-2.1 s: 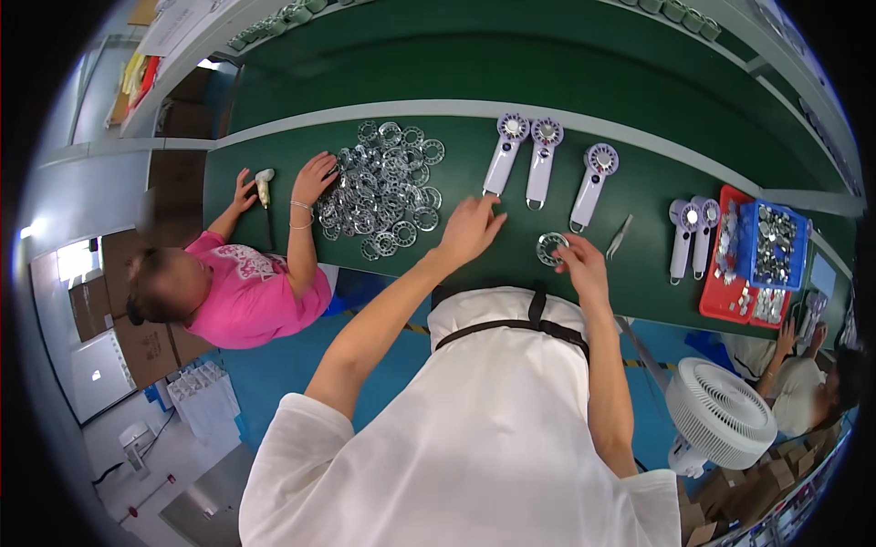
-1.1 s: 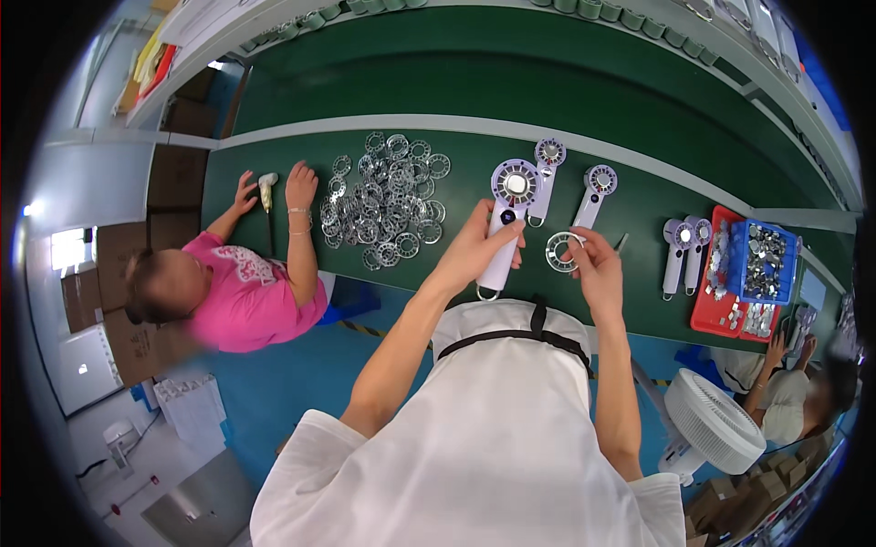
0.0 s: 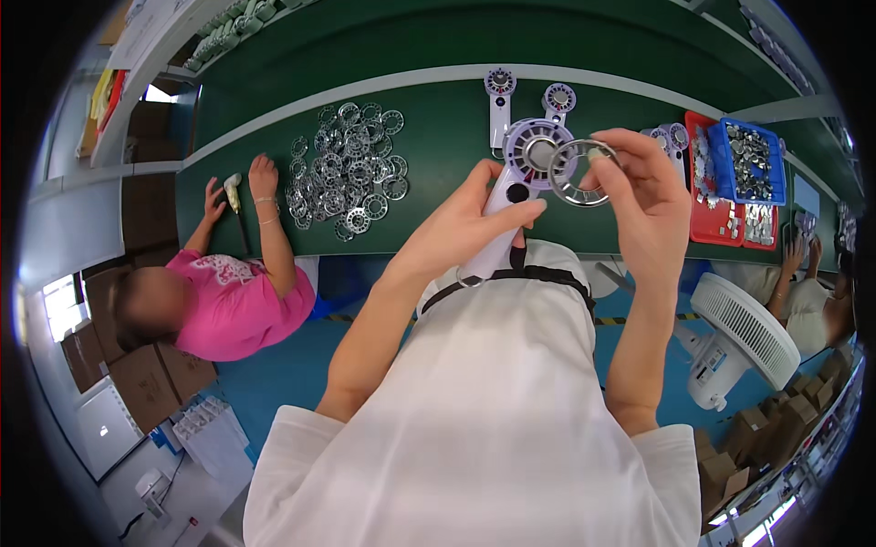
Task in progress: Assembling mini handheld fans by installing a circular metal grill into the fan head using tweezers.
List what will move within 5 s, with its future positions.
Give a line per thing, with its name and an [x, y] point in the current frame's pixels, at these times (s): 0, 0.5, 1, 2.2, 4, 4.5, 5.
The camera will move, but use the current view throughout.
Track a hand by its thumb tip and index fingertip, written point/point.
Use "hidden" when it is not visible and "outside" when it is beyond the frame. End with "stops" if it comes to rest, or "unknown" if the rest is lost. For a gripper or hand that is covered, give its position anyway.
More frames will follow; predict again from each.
lavender handheld fan: [517, 193] [518, 201] [508, 187] [407, 202] [219, 217] stops
lavender handheld fan: [500, 105] [500, 105] [500, 105] [500, 105] [492, 114] [484, 144] [495, 206]
round metal grill: [584, 172] [561, 175] [564, 185] [435, 187] hidden hidden hidden
round metal grill: hidden hidden hidden hidden [517, 224] [580, 118] [553, 134]
left hand: [537, 205]/[519, 185] [552, 218]/[518, 200] [535, 192]/[519, 204] [420, 232]/[403, 210] [507, 121]/[480, 117] [514, 159]/[486, 148] [525, 223]/[490, 202]
right hand: [598, 161]/[598, 136] [566, 164]/[567, 142] [561, 168]/[569, 133] [443, 193]/[459, 178] [517, 209]/[511, 206] [550, 127]/[549, 84] [523, 196]/[520, 125]

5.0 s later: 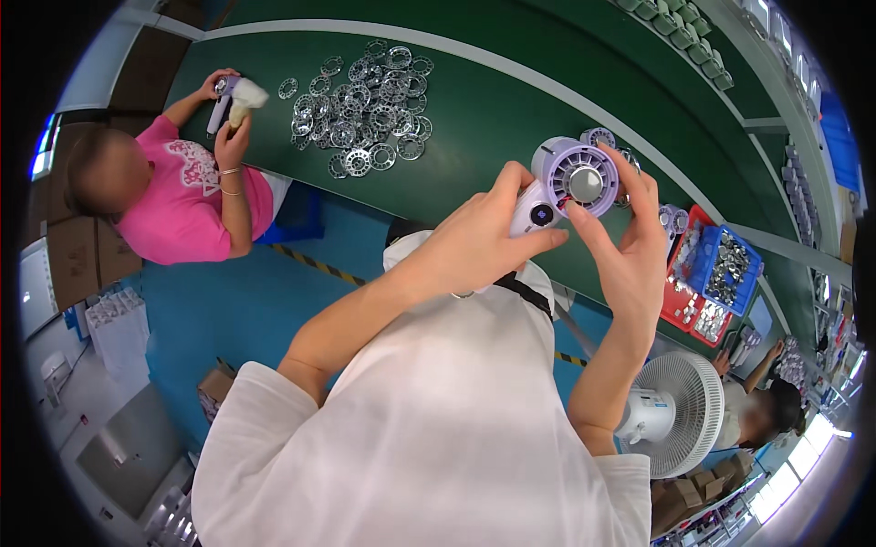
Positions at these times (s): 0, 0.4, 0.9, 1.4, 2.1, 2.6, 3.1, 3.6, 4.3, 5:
lavender handheld fan: [543, 211] [553, 229] [558, 212] [573, 209] [560, 222] [563, 218] [564, 225] [576, 224] [537, 193] [331, 67]
round metal grill: [624, 178] [634, 201] [638, 181] [650, 204] [662, 228] [650, 223] [609, 218] [615, 222] [565, 187] [334, 46]
left hand: [561, 238]/[530, 204] [568, 255]/[538, 218] [572, 239]/[545, 200] [582, 237]/[554, 200] [556, 233]/[547, 211] [561, 231]/[548, 209] [577, 251]/[551, 219] [588, 225]/[558, 227] [543, 200]/[523, 204] [351, 84]/[332, 78]
right hand: [571, 214]/[600, 154] [583, 230]/[615, 176] [591, 214]/[617, 164] [599, 207]/[620, 162] [675, 226]/[680, 214] [664, 215]/[669, 200] [606, 201]/[618, 185] [605, 203]/[621, 177] [553, 214]/[571, 153] [510, 195]/[518, 185]

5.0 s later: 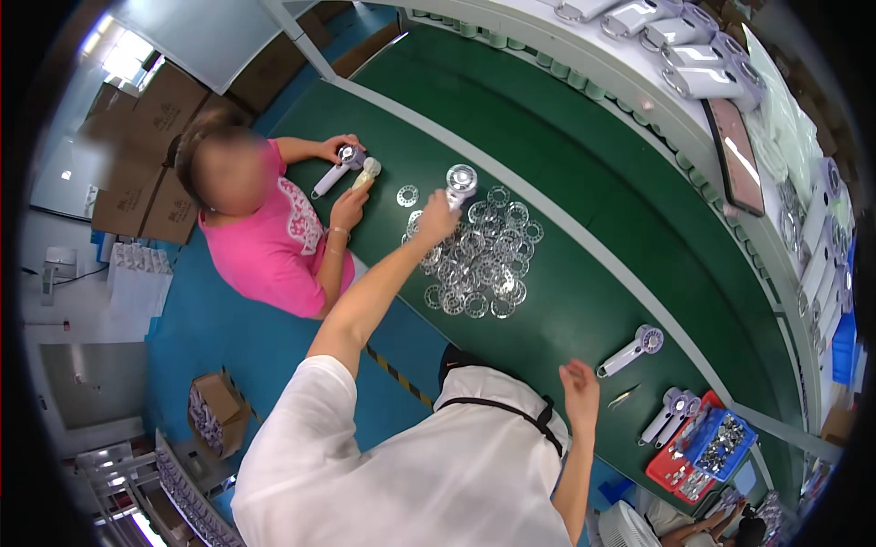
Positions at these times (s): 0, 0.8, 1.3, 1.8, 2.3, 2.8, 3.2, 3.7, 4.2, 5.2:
lavender handheld fan: [453, 198] [434, 158] stops
lavender handheld fan: [634, 350] [634, 350] [634, 350] [634, 350] [623, 342] [606, 341] [620, 386] [614, 421] [615, 425] [616, 417]
round metal grill: [461, 178] [444, 139] stops
round metal grill: hidden [410, 199] [397, 230] [547, 337] [591, 413] [608, 416] [647, 418] [646, 437] [647, 440] [652, 454]
left hand: [460, 213]/[444, 198] [422, 204]/[404, 186] [404, 230]/[396, 219] [554, 333]/[560, 331] [617, 350]/[612, 324] [608, 349]/[606, 323] [621, 400]/[611, 371] [613, 433]/[606, 401] [611, 435]/[606, 405] [618, 425]/[607, 401]
right hand: [562, 369]/[570, 360] [543, 366]/[551, 360] [533, 363]/[542, 355] [574, 351]/[548, 347] [604, 414]/[601, 404] [621, 410]/[611, 402] [651, 400]/[658, 384] [628, 419]/[658, 392] [631, 422]/[658, 397] [663, 439]/[665, 435]

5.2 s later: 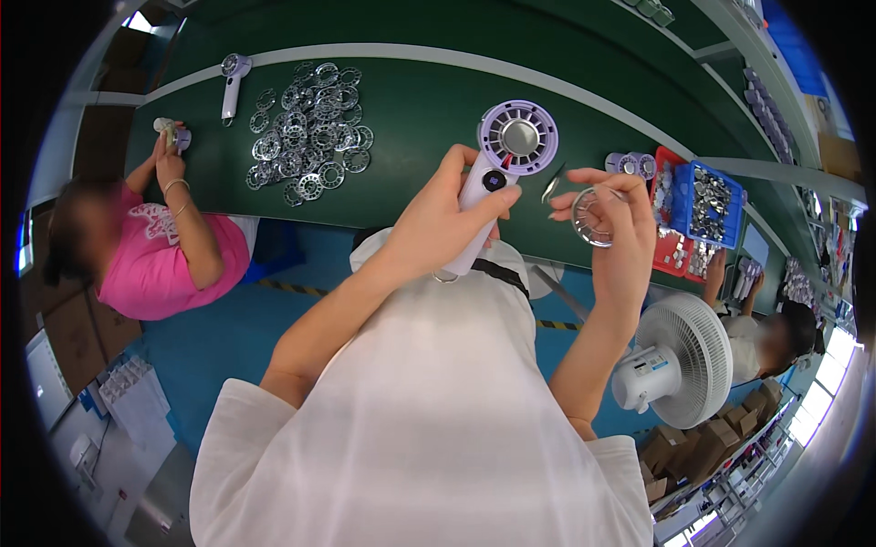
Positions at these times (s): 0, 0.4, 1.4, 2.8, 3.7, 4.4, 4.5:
lavender handheld fan: [494, 181] [506, 191] [493, 176] [505, 187] [478, 184] [324, 111] [277, 106]
round metal grill: [598, 216] [606, 200] [586, 149] [549, 161] [510, 186] [339, 96] [284, 91]
left hand: [515, 193]/[490, 176] [506, 205]/[500, 183] [507, 187]/[490, 174] [541, 203]/[498, 183] [480, 188]/[464, 191] [324, 136]/[314, 125] [281, 124]/[273, 116]
right hand: [600, 188]/[601, 182] [626, 179]/[601, 169] [604, 164]/[611, 146] [564, 165]/[588, 159] [493, 210]/[516, 134] [443, 190]/[463, 174] [442, 203]/[457, 192]

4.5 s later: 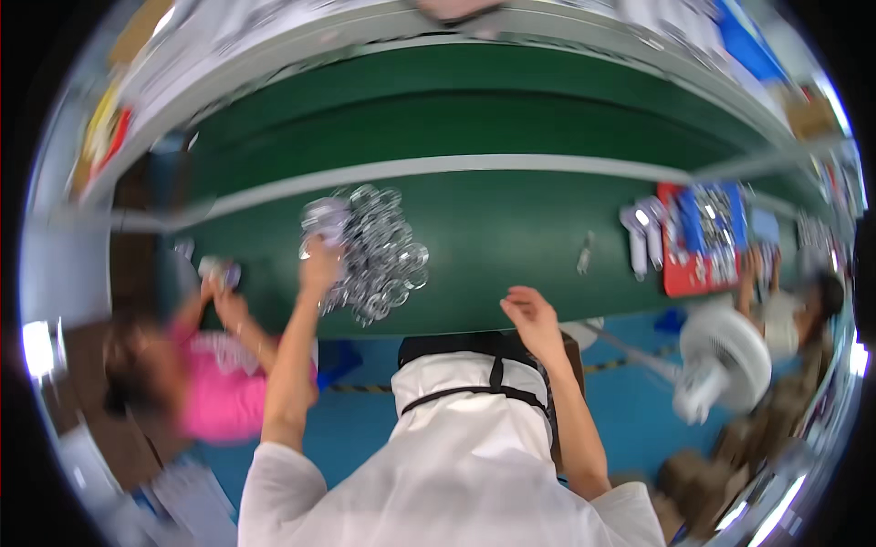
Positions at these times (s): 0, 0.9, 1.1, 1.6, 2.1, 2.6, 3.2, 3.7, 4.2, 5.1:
lavender handheld fan: [326, 235] [343, 300] [349, 320] hidden hidden hidden hidden hidden hidden hidden
lavender handheld fan: hidden hidden hidden hidden [530, 391] [524, 387] [508, 393] [510, 388] [516, 401] [525, 450]
lavender handheld fan: hidden hidden hidden hidden hidden hidden [545, 387] [545, 387] [545, 380] [578, 492]
left hand: [332, 250]/[321, 242] [322, 202]/[309, 191] [444, 281]/[442, 268] [485, 438]/[487, 432] [499, 429]/[498, 426] [506, 422]/[502, 420] [512, 400]/[509, 393] [515, 392]/[515, 386] [517, 404]/[516, 397] [527, 457]/[527, 443]
right hand: [501, 304]/[509, 290] [455, 453]/[456, 454] [448, 469]/[449, 470] [500, 431]/[500, 429] [531, 383]/[532, 389] [531, 382]/[536, 391] [518, 407]/[509, 403] [535, 379]/[538, 381] [539, 374]/[541, 377] [542, 473]/[544, 463]

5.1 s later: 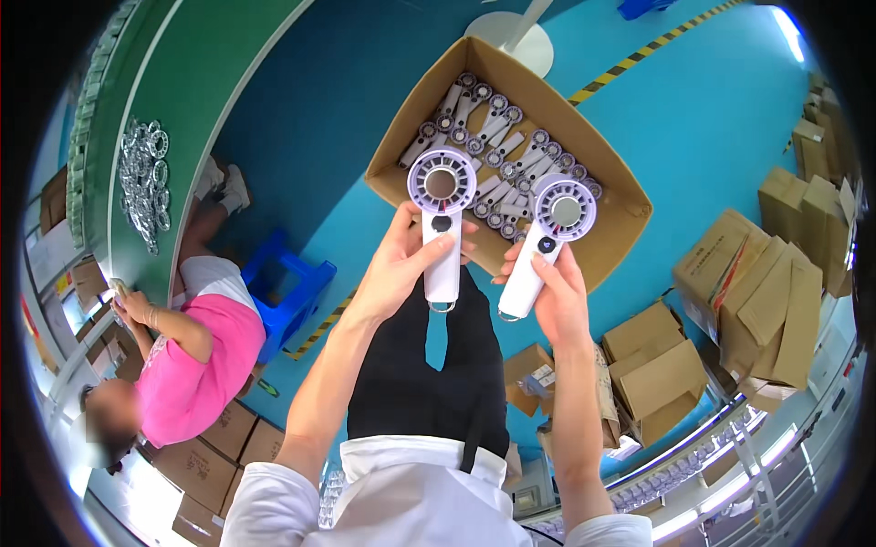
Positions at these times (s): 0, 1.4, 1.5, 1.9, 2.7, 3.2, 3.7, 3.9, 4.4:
lavender handheld fan: [441, 222] [276, 153] [274, 151] [276, 142] [293, 136] [292, 137] [265, 127] [218, 88] [157, 71]
lavender handheld fan: [547, 243] [168, 67] [166, 68] [194, 59] [214, 55] [228, 53] [170, 51] hidden [159, 30]
left hand: [453, 232]/[445, 206] [275, 154]/[280, 143] [273, 152]/[277, 142] [275, 143]/[280, 129] [292, 138]/[294, 129] [291, 137]/[294, 129] [264, 126]/[267, 119] [220, 87]/[225, 86] [159, 67]/[166, 67]
right hand: [537, 254]/[532, 231] [338, 125]/[340, 117] [338, 123]/[340, 114] [354, 124]/[357, 116] unknown

